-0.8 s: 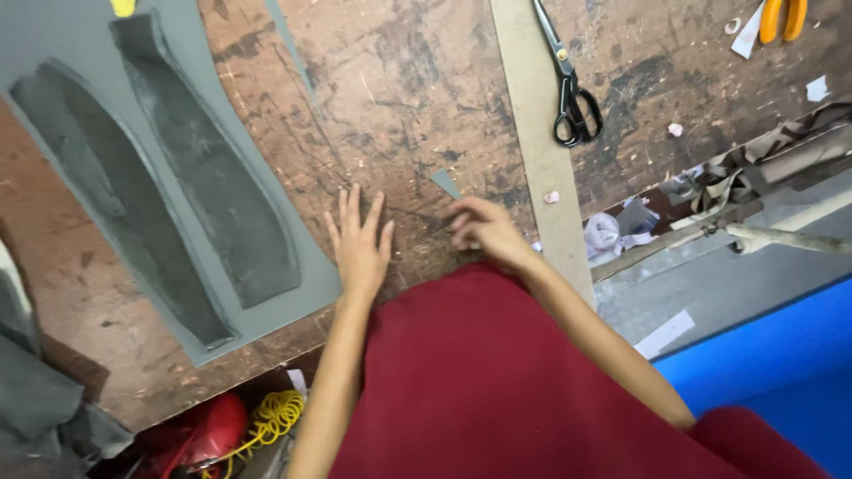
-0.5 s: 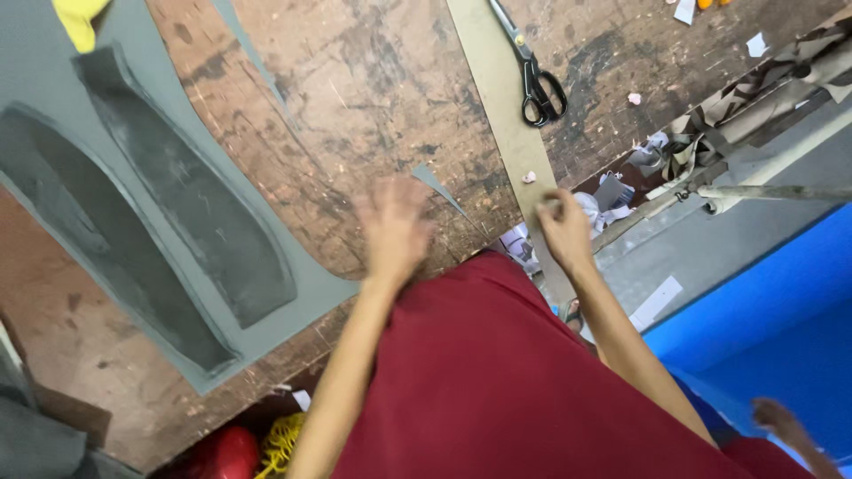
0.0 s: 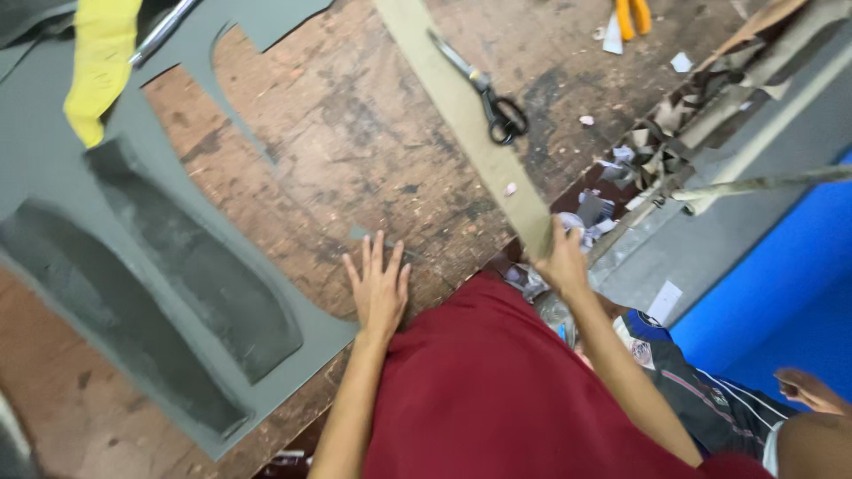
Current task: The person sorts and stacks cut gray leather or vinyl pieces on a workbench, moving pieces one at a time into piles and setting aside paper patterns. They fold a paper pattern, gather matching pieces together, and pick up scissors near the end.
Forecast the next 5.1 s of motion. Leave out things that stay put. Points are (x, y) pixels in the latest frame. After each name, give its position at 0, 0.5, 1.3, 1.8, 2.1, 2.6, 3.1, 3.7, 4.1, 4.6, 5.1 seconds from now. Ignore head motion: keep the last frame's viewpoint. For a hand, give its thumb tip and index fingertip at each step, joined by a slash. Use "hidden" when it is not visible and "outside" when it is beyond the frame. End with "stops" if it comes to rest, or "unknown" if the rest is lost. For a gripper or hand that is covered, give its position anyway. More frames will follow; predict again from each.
black-handled tailor scissors: (485, 90) (485, 90) (489, 94) (479, 90) (352, 124) (304, 109) (301, 111) (298, 104) (304, 106) (317, 101) (305, 31)
left hand: (409, 266)/(401, 241) (338, 174)/(330, 156) (256, 74)/(225, 51) (271, 89)/(242, 68) (271, 84)/(239, 59) (273, 90)/(243, 67) (271, 91)/(244, 70) (269, 89)/(250, 77) (270, 90)/(248, 76) (268, 90)/(262, 89) (279, 104)/(249, 89)
right hand: (522, 254)/(556, 210) (474, 185)/(459, 152) (505, 131)/(514, 101) (494, 111)/(487, 122) (376, 136)/(368, 150) (324, 132)/(322, 141) (319, 128)/(314, 143) (318, 124)/(314, 137) (323, 131)/(319, 137) (345, 117)/(343, 131) (333, 8)/(319, 21)

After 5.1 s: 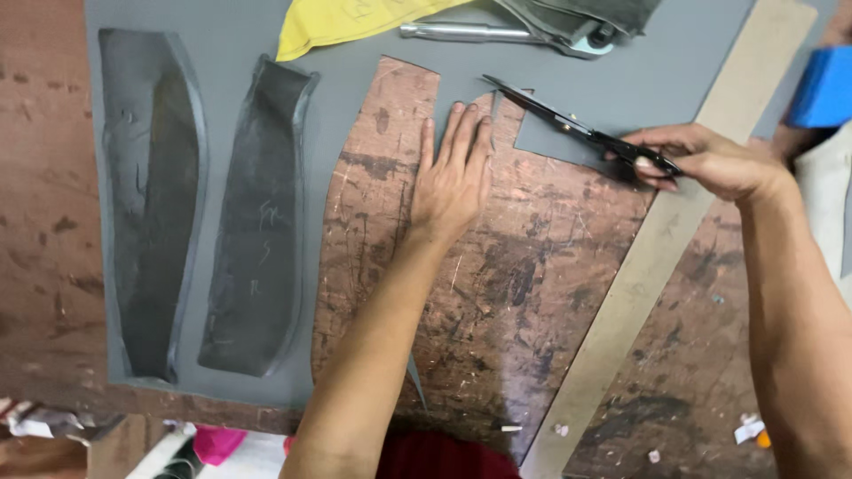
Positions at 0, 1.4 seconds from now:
black-handled tailor scissors: (586, 132) (558, 98)
small gray vinyl offcut: (487, 113) (469, 116)
right hand: (634, 166)/(607, 146) (631, 116)/(599, 97)

